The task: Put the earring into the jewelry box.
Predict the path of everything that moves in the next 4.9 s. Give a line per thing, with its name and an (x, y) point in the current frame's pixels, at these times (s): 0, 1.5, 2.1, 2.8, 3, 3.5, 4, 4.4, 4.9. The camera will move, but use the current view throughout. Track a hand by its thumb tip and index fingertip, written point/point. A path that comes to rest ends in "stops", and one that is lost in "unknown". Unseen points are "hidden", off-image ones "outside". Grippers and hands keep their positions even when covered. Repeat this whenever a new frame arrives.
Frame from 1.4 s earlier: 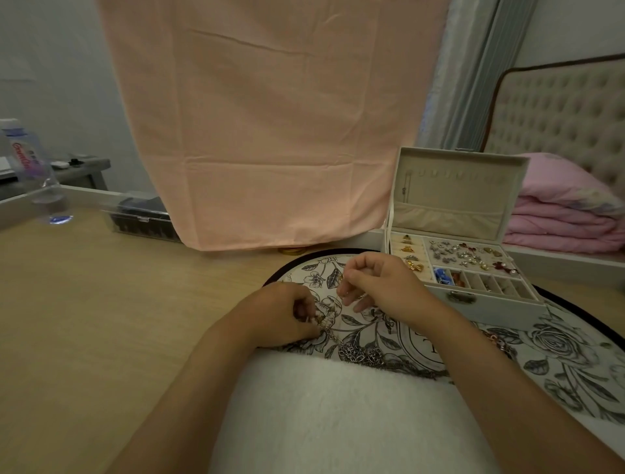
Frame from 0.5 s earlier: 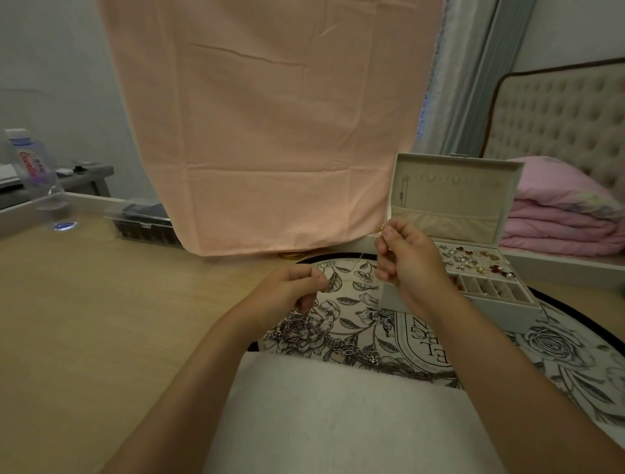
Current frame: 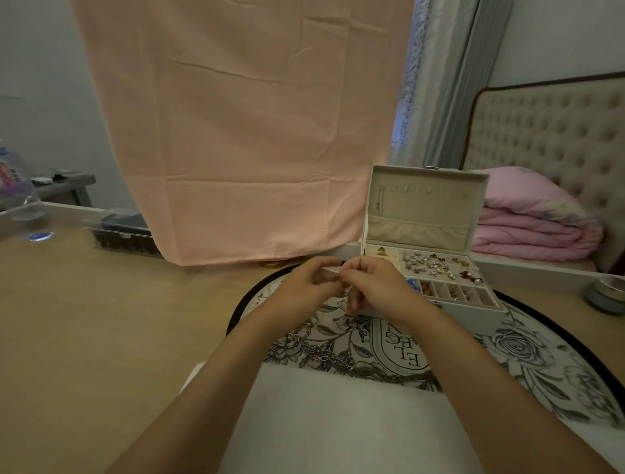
thin gold necklace: (339, 277) (424, 259) (420, 198) (389, 195) (389, 196) (391, 199) stops
left hand: (345, 283)/(344, 264) (415, 230)/(417, 245) (427, 180)/(420, 188) (383, 175)/(380, 187) (385, 179)/(378, 191) (391, 206)/(396, 209) (403, 215)/(403, 210) (407, 215)/(409, 218) (393, 220)/(388, 210)
right hand: (341, 276)/(336, 278) (459, 249)/(456, 255) (427, 181)/(422, 192) (403, 173)/(406, 177) (402, 176)/(404, 181) (392, 201)/(386, 212) (403, 202)/(402, 212) (410, 209)/(401, 216) (399, 203)/(398, 211)

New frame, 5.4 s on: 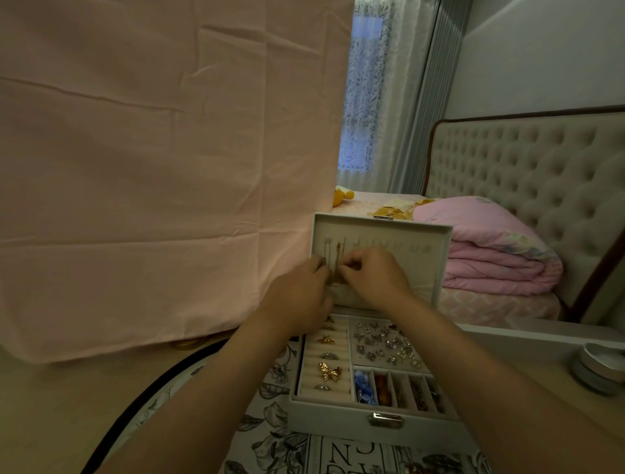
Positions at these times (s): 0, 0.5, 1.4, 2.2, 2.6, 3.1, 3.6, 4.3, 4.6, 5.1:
white jewelry box: (377, 324) (377, 324) (374, 335) (378, 339) stops
thin silver pendant necklace: hidden hidden hidden outside outside outside outside outside (362, 353) (356, 274)
left hand: (331, 290)/(330, 277) (335, 300)/(333, 262) (346, 408)/(317, 347) outside/(387, 467) outside outside (300, 458)/outside (354, 441)/outside (312, 286)/(311, 308) (343, 242)/(327, 264)
right hand: (340, 265)/(334, 266) (351, 283)/(344, 272) (423, 428)/(451, 368) outside/(368, 464) outside (385, 465)/(385, 469) outside (391, 417)/(373, 454) (418, 288)/(401, 304) (370, 243)/(380, 253)

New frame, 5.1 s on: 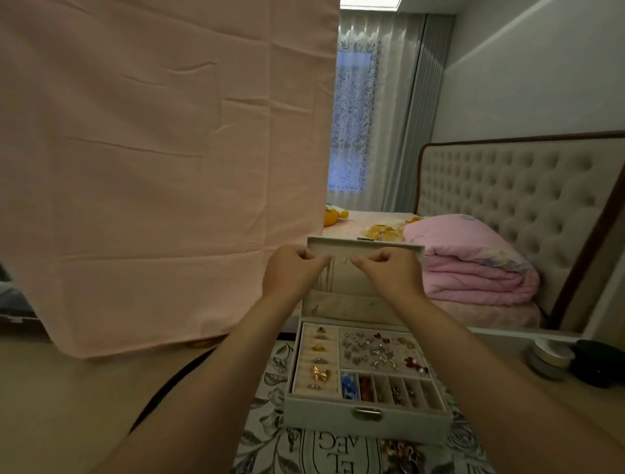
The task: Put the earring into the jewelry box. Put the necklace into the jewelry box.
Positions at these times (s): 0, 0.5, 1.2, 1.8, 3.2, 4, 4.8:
left hand: (330, 254)/(317, 271) (323, 258)/(319, 276) (336, 298)/(341, 302) (351, 287)/(352, 293) (331, 305)/(335, 289) (322, 411)/(319, 420) (254, 458)/(258, 454)
right hand: (351, 255)/(359, 262) (352, 250)/(359, 267) (336, 281)/(332, 289) (350, 273)/(343, 278) (343, 292)/(337, 285) (329, 424)/(319, 422) (309, 454)/(301, 449)

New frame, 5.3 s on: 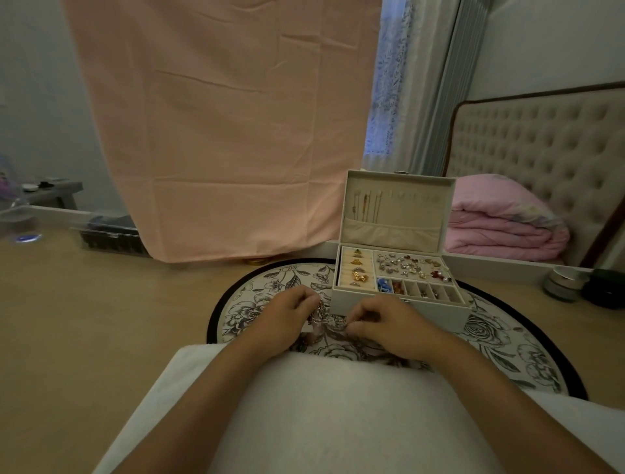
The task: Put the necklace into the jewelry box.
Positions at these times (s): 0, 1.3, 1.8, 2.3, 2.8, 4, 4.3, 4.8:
long dark silver chain necklace: (334, 340) (351, 350) (358, 322) (354, 292) (370, 299) (357, 295) (359, 304) (354, 309)
chunky silver link chain: (308, 338) hidden hidden (313, 334) (325, 337) (320, 328) (321, 327) (309, 339)
left hand: (318, 293)/(319, 309) (347, 329)/(349, 319) (329, 336)/(341, 339) (303, 276)/(314, 277) (337, 289)/(344, 294) (328, 295)/(329, 306) (318, 281)/(325, 295) (332, 306)/(327, 300)
right hand: (347, 326)/(345, 326) (355, 342)/(357, 347) (374, 273)/(372, 298) (392, 289)/(386, 280) (404, 306)/(413, 347) (382, 271)/(371, 287) (390, 260)/(379, 295) (374, 274)/(395, 291)

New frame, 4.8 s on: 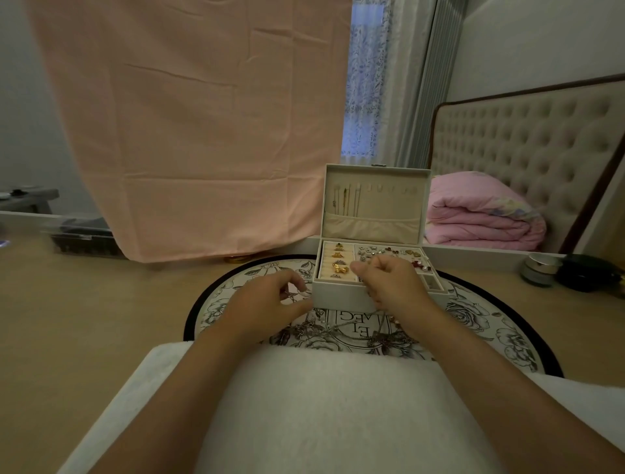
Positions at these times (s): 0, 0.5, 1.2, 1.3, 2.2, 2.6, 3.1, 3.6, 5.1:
long dark silver chain necklace: (332, 298) (321, 321) (320, 316) (321, 308) (327, 302) (334, 293) (327, 304) (322, 302) (340, 314)
chunky silver link chain: (287, 330) (271, 306) (284, 327) (286, 331) (296, 298) (302, 302) (303, 313) (306, 295) hidden
left hand: (311, 298)/(306, 292) (270, 296)/(263, 307) (311, 303)/(308, 310) (305, 292)/(304, 299) (322, 308)/(312, 293) (332, 302)/(330, 307) (312, 279)/(310, 301) (316, 268)/(317, 292) (265, 294)/(266, 289)
right hand: (351, 263)/(372, 279) (348, 324)/(337, 285) (330, 312)/(326, 315) (330, 300)/(328, 306) (337, 283)/(335, 291) (339, 273)/(333, 280) (335, 302)/(328, 302) (315, 310)/(318, 308) (340, 295)/(333, 302)

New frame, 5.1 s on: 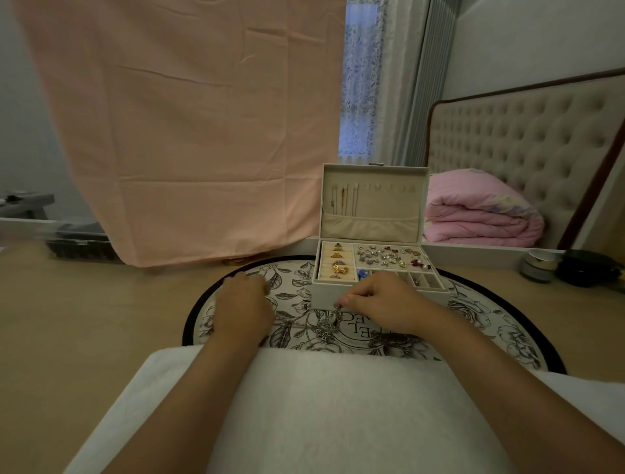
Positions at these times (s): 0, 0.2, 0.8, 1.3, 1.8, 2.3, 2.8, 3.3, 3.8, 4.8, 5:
long dark silver chain necklace: (341, 315) (335, 306) (331, 299) (340, 323) (339, 321) (328, 312) (332, 336) (323, 307) (328, 296) stops
chunky silver link chain: hidden hidden (308, 275) (249, 261) hidden hidden hidden hidden hidden hidden hidden
left hand: (264, 296)/(266, 291) (333, 302)/(345, 295) (295, 268)/(306, 276) (240, 255)/(253, 267) (246, 298)/(241, 294) (322, 292)/(322, 302) (316, 331)/(314, 324) (311, 296)/(320, 296) (310, 291)/(318, 292) (331, 300)/(324, 304) (326, 293)/(322, 286)
right hand: (340, 296)/(333, 303) (338, 289)/(341, 304) (337, 293)/(335, 293) (341, 337)/(331, 318) (345, 328)/(331, 303) (337, 321)/(329, 300) (353, 339)/(351, 333) (329, 305)/(323, 305) (340, 283)/(334, 287) (338, 275)/(333, 281) (342, 274)/(336, 281)

